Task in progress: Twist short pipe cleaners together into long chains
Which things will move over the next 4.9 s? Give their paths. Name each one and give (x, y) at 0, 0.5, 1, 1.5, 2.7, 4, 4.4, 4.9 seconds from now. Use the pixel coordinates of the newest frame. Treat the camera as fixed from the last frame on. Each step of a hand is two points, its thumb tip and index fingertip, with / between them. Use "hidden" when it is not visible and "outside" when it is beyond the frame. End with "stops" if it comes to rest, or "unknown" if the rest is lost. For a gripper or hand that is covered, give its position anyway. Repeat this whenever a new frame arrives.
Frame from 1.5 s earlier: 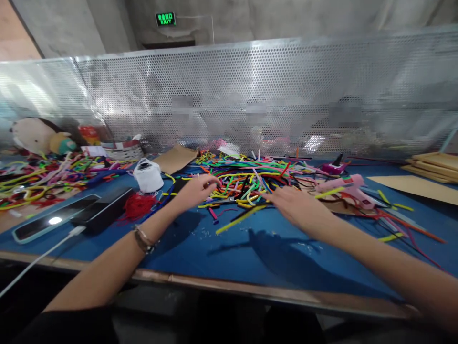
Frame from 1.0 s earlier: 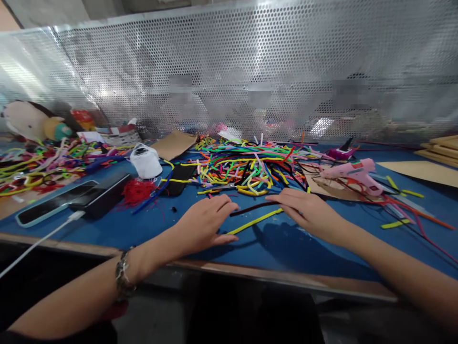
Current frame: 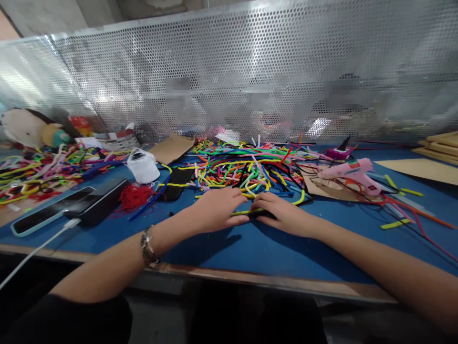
bundle of long multicolored pipe cleaners: (249, 153) (249, 153) (249, 150) (255, 122) (257, 127) (258, 208) stops
left hand: (245, 219)/(242, 207) (235, 210)/(234, 210) (232, 209)/(233, 210) (197, 173)/(186, 170) (163, 143)/(170, 145) (161, 198)/(160, 188) (158, 198)/(158, 197) (155, 191)/(147, 196)
right hand: (258, 219)/(251, 214) (244, 157)/(241, 150) (237, 156)/(238, 154) (249, 127)/(250, 126) (263, 135)/(255, 130) (264, 210)/(255, 208) stops

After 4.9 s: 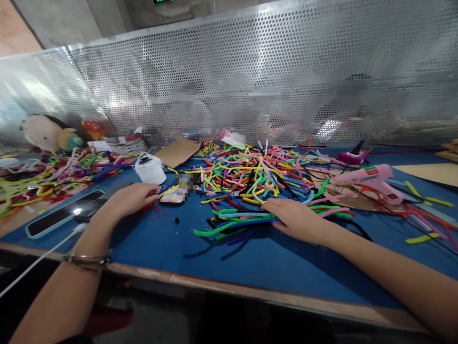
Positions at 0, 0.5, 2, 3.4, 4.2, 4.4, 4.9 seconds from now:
bundle of long multicolored pipe cleaners: (268, 217) (268, 218) (268, 218) (267, 212) (263, 224) stops
short yellow pipe cleaner: (167, 192) (160, 184) (167, 185) stops
left hand: (161, 196)/(153, 201) (157, 191)/(148, 194) (179, 162)/(183, 155) (252, 232)/(265, 207) (249, 239)/(259, 222) stops
right hand: (273, 219)/(263, 216) (273, 219)/(262, 216) (273, 219)/(263, 215) (275, 215)/(263, 202) (285, 230)/(257, 214) stops

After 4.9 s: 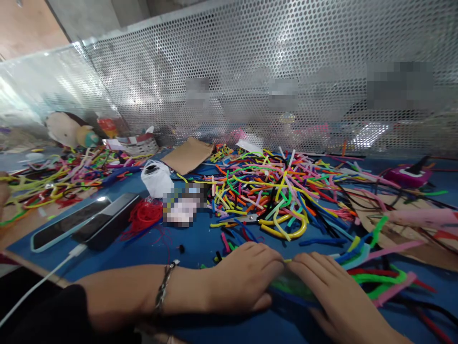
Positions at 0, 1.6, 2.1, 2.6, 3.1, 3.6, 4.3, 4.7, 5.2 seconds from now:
bundle of long multicolored pipe cleaners: (292, 280) (291, 246) (288, 249) (289, 255) stops
black pipe cleaner: hidden hidden hidden (248, 197) (260, 193) (252, 156) (231, 160) (260, 177) (258, 167)
light blue pipe cleaner: hidden hidden (289, 222) (289, 222) (289, 222) (259, 208) (375, 116) (285, 185) (282, 196)
green pipe cleaner: hidden hidden (308, 207) (300, 190) hidden hidden hidden hidden hidden
left hand: (272, 301)/(282, 272) (244, 248)/(250, 227) (246, 220)/(244, 223) (240, 199)/(239, 205) (249, 185)/(250, 185) (223, 115)/(228, 117) (219, 94)/(235, 97) (255, 104)/(274, 104) (270, 115)/(291, 116)
right hand: (328, 300)/(290, 274) (331, 244)/(310, 234) (324, 204)/(320, 214) (399, 167)/(369, 171) (308, 217)/(292, 200) (291, 204)/(284, 208) (372, 135)/(369, 152) (285, 196)/(289, 205) (282, 204)/(286, 216)

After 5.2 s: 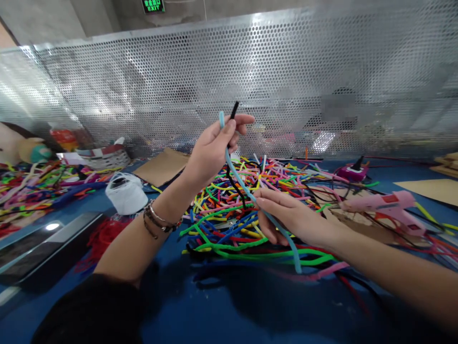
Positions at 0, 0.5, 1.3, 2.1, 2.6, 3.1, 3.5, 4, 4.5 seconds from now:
black pipe cleaner: (229, 170) (184, 156) (219, 166) (184, 153) (187, 144) (233, 152) (183, 118) (169, 113) (175, 102)
light blue pipe cleaner: (250, 194) (178, 176) (223, 171) (173, 168) (179, 157) (227, 160) (182, 126) (167, 123) (173, 121)
green pipe cleaner: hidden (214, 200) (260, 155) (197, 153) (200, 151) (232, 147) (180, 108) (174, 122) (179, 111)
pink pipe cleaner: hidden hidden hidden hidden hidden (259, 155) (187, 123) (169, 116) (175, 111)
left hand: (235, 123)/(251, 123) (184, 100)/(193, 96) (229, 125)/(228, 125) (188, 95)/(202, 99) (196, 103)/(206, 96) (250, 136)/(259, 134) (178, 88)/(199, 93) (176, 95)/(181, 92) (181, 93)/(197, 84)
right hand: (254, 202)/(258, 214) (238, 211)/(233, 207) (258, 161)/(260, 166) (247, 207)/(247, 211) (251, 207)/(253, 212) (259, 159)/(264, 166) (245, 219)/(241, 216) (250, 202)/(248, 206) (260, 173)/(259, 174)

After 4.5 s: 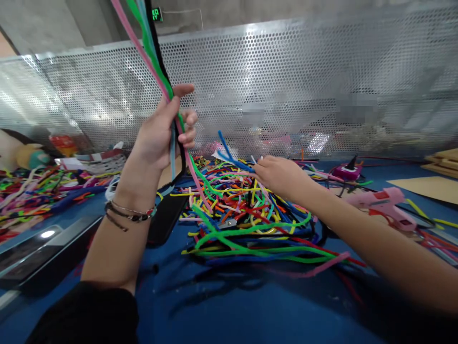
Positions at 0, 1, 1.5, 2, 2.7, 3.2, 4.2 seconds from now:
bundle of long multicolored pipe cleaners: (260, 250) (260, 250) (260, 250) (260, 250) (260, 250) (260, 250) (274, 256)
black pipe cleaner: (174, 107) (220, 124) (212, 126) (212, 135) (227, 131) (189, 114) (161, 108)
light blue pipe cleaner: (172, 124) (215, 114) (210, 134) (210, 142) (221, 148) (186, 109) (160, 116)
green pipe cleaner: (177, 115) (219, 133) (211, 137) (213, 144) (227, 132) (191, 123) (165, 113)
pink pipe cleaner: (174, 115) (218, 128) (210, 137) (211, 144) (224, 132) (188, 118) (165, 116)
pair of dark blue pipe cleaners: (261, 178) (230, 137) (215, 150) (215, 158) (221, 153) (192, 130) (166, 118)
left hand: (179, 99)/(194, 90) (222, 119)/(235, 133) (214, 117)/(221, 130) (220, 126)/(220, 133) (235, 132)/(243, 130) (195, 112)/(204, 110) (148, 83)/(172, 95)
right hand: (256, 173)/(255, 174) (241, 180)/(237, 190) (230, 198)/(227, 218) unknown

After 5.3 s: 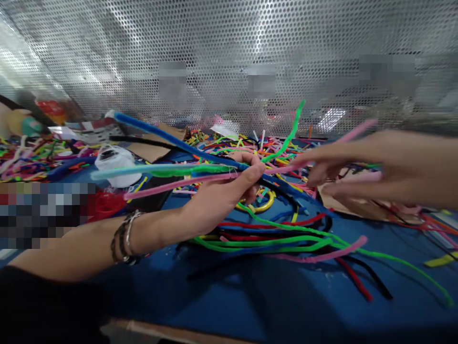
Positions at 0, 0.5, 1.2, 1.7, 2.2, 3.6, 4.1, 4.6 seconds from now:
bundle of long multicolored pipe cleaners: (272, 239) (273, 236) (266, 239) (260, 244) (249, 239) stops
light blue pipe cleaner: (193, 171) (226, 194) (253, 227) (266, 243) (243, 240) stops
green pipe cleaner: (233, 169) (249, 202) (257, 221) (260, 231) (261, 227) stops
pink pipe cleaner: (247, 174) (249, 209) (264, 246) (253, 251) stops
pair of dark blue pipe cleaners: (233, 164) (252, 204) (261, 238) (265, 256) (258, 252) stops
long yellow pipe cleaner: hidden hidden hidden hidden (251, 151) (243, 146) (241, 220) (252, 230)
left hand: (268, 166)/(258, 174) (250, 184)/(257, 187) (245, 257)/(253, 232) (215, 274)/(221, 241) (240, 167)/(238, 170) (197, 141)/(189, 152) (197, 157)/(189, 172) (220, 182)/(225, 177)

